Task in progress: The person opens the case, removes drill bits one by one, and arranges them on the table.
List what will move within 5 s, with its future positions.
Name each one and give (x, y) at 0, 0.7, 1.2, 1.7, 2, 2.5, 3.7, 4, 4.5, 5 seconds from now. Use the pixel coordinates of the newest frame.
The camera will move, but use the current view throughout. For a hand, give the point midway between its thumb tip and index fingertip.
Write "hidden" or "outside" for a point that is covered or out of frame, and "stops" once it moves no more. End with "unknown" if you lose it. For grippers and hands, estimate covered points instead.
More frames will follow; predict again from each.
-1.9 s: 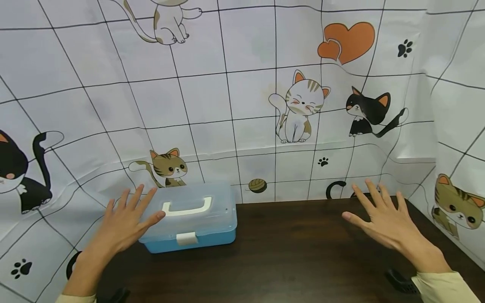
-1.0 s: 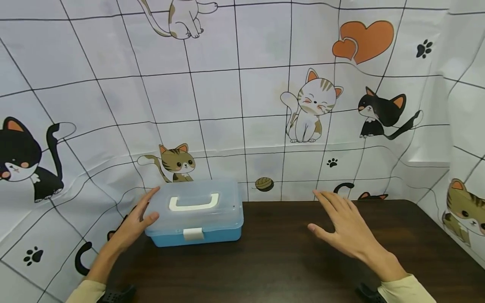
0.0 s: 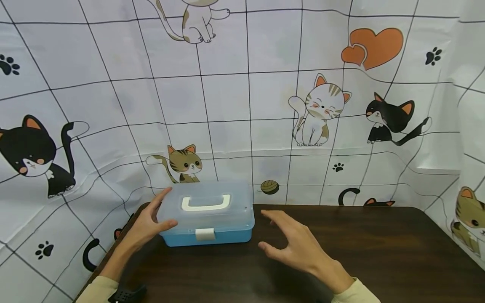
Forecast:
blue plastic case with clear lid: (206, 215) (221, 216) (232, 219) (237, 219) stops
left hand: (171, 204) (184, 206) (195, 208) (200, 209) stops
right hand: (257, 227) (236, 247) (233, 246) (237, 242) (238, 243) (240, 244) (240, 249) (242, 252) (244, 252) (244, 257)

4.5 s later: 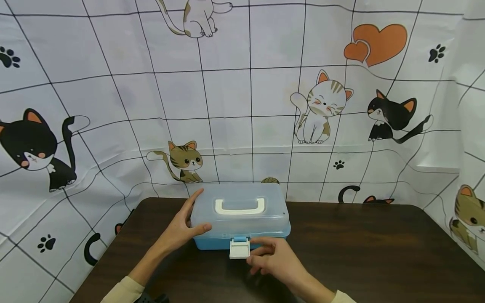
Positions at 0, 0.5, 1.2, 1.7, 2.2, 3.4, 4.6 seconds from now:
blue plastic case with clear lid: (240, 218) (240, 218) (240, 218) (240, 217) (240, 218) (245, 228) (249, 242)
right hand: (244, 248) (244, 253) (249, 249) (249, 245) (275, 210) (282, 215) (300, 211)

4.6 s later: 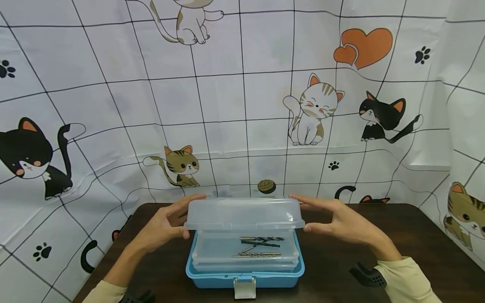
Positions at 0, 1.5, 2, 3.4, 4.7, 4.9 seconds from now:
blue plastic case with clear lid: (245, 244) (250, 254) stops
left hand: (194, 213) (201, 208) (202, 211) (206, 220) (202, 203) (206, 205)
right hand: (295, 212) (298, 199) (296, 201) (294, 216) (298, 197) (288, 202)

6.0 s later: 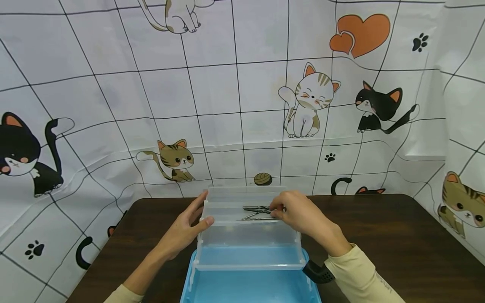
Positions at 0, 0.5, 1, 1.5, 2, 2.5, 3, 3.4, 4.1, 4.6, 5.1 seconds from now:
black drill bit: (261, 211) (261, 211) (261, 211) (261, 208) (275, 200) (300, 191) (324, 193) (332, 204) (332, 211) stops
right hand: (268, 214) (269, 213) (268, 211) (271, 207) (285, 199) (309, 190) (332, 193) (338, 202) (338, 209) (338, 210) (330, 195)

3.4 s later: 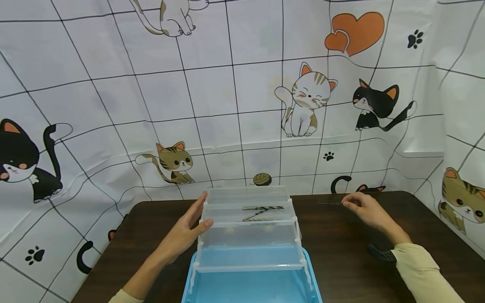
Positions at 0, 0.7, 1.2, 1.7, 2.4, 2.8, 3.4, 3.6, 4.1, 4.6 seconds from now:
right hand: (338, 201) (338, 208) (338, 209) (329, 194) (285, 196) (273, 211) stops

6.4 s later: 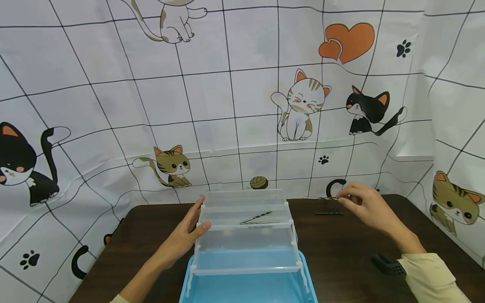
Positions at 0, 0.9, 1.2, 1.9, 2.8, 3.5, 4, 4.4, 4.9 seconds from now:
black and silver drill bit: (327, 198) (330, 216) (332, 218) (331, 217) (331, 217) (331, 217) hidden hidden hidden
right hand: (334, 199) (339, 214) (339, 216) (339, 214) (340, 212) (322, 200) (279, 201) (257, 216) (257, 220)

